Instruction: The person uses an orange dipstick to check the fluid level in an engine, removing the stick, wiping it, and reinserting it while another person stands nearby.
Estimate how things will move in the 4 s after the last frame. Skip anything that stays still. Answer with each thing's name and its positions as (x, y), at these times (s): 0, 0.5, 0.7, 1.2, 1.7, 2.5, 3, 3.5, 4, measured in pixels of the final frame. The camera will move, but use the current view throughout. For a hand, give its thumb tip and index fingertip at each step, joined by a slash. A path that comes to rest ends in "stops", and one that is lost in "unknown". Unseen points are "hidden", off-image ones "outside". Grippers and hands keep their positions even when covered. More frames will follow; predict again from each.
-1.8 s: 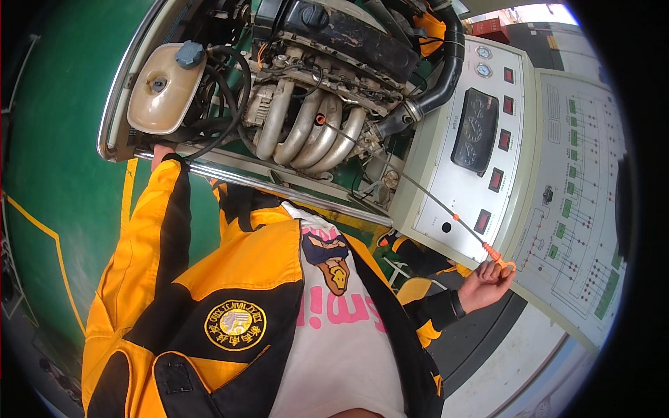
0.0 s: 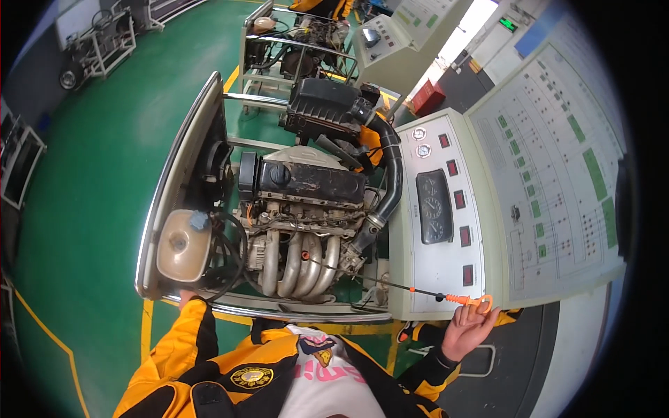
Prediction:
orange-handled oil dipstick: (412, 289) (421, 310) (432, 311) (367, 263) (325, 268) (311, 261) (348, 259) (333, 264) (339, 265)
right hand: (498, 307)/(485, 307) (497, 362)/(481, 363) (489, 379)/(467, 386) (387, 331)/(381, 331) (331, 321)/(337, 314) (322, 314)/(317, 319) (339, 317)/(333, 323) stops

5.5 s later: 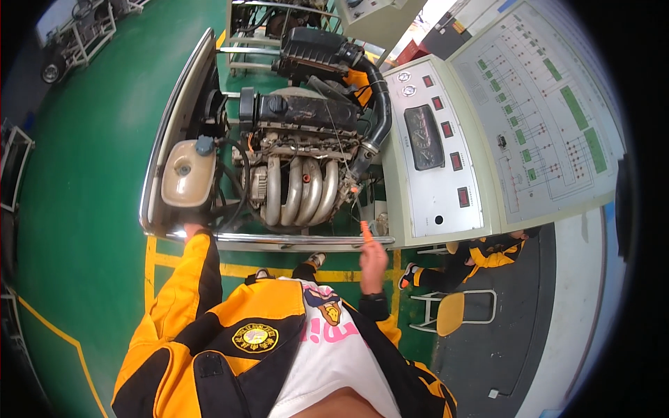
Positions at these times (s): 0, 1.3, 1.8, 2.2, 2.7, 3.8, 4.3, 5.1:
orange-handled oil dipstick: (354, 190) (398, 253) (387, 244) (396, 246) (371, 234) (386, 231) (368, 193) (329, 162)
left hand: (203, 226)/(194, 226) (201, 225)/(191, 230) (199, 227)/(190, 230) (192, 223)/(191, 234) (194, 221)/(190, 229) (200, 226)/(191, 230) (192, 227)/(193, 235) (188, 230)/(197, 241)
right hand: (368, 245)/(366, 250) (433, 298)/(434, 305) (428, 288)/(431, 293) (438, 290)/(442, 295) (417, 275)/(422, 276) (435, 273)/(439, 275) (427, 218)/(434, 218) (347, 146)/(361, 154)

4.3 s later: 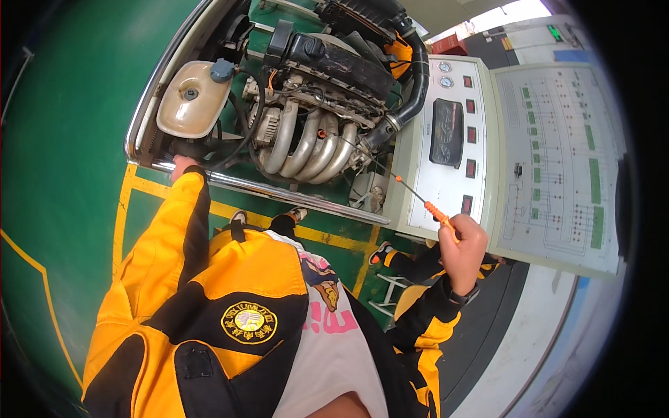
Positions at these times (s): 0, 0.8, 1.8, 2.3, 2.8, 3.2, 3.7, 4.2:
orange-handled oil dipstick: (398, 179) (359, 129) (330, 137) (327, 135) (328, 139) (335, 138) (329, 139) (325, 139)
right hand: (449, 227)/(454, 229) (386, 120)/(395, 132) (330, 140)/(339, 141) (323, 138)/(336, 140) (327, 142)/(338, 143) (338, 141)/(351, 143) (335, 143)/(344, 141) (328, 144)/(334, 146)

